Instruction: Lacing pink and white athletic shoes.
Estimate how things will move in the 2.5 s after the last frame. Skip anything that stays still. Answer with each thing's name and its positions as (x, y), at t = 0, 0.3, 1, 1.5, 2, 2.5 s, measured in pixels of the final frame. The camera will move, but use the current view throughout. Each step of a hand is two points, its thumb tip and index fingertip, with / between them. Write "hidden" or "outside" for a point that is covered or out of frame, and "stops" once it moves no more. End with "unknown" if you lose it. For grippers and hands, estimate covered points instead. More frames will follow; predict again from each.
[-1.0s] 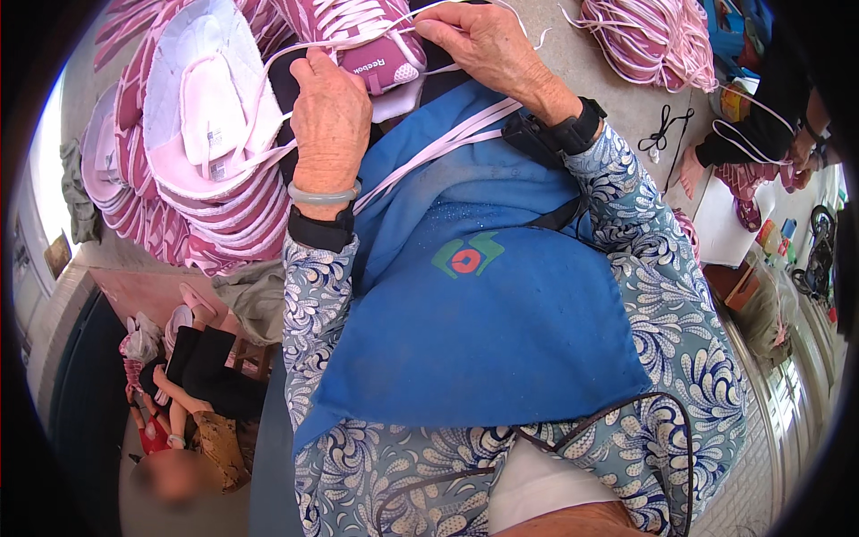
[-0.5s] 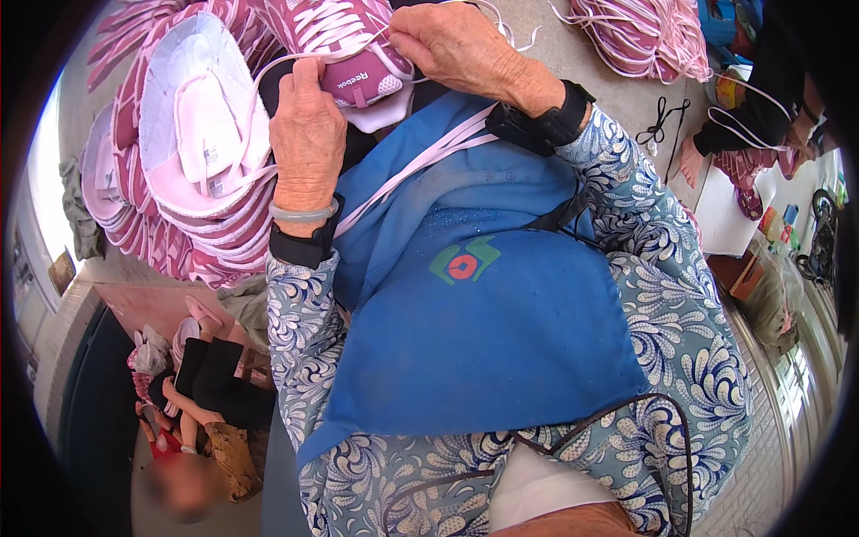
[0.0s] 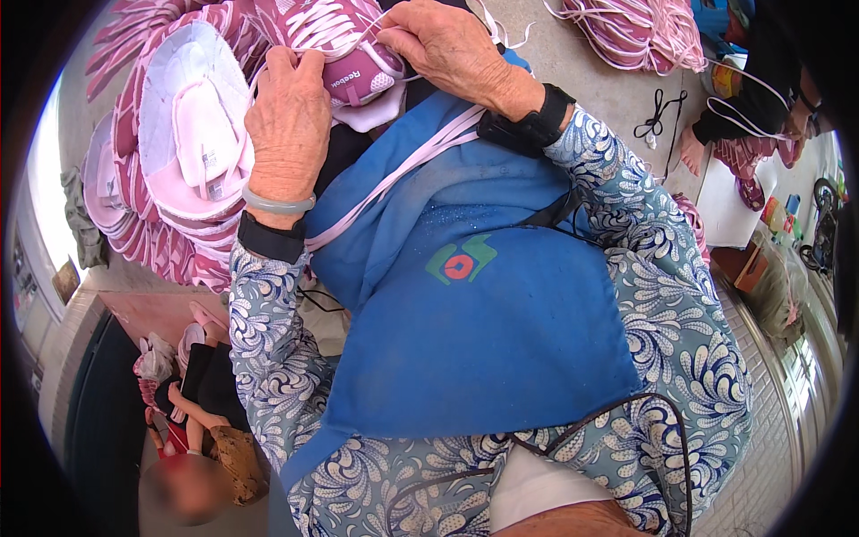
left hand: (318, 78)/(319, 57) (323, 68)/(325, 58) (374, 47)/(366, 36) (374, 41)/(363, 43) (414, 221)/(411, 225) (419, 286)/(419, 288)
right hand: (387, 36)/(397, 33) (387, 39)/(395, 38) (392, 66)/(385, 54) (390, 49)/(379, 25) (402, 27)/(391, 5) (387, 26)/(381, 1)

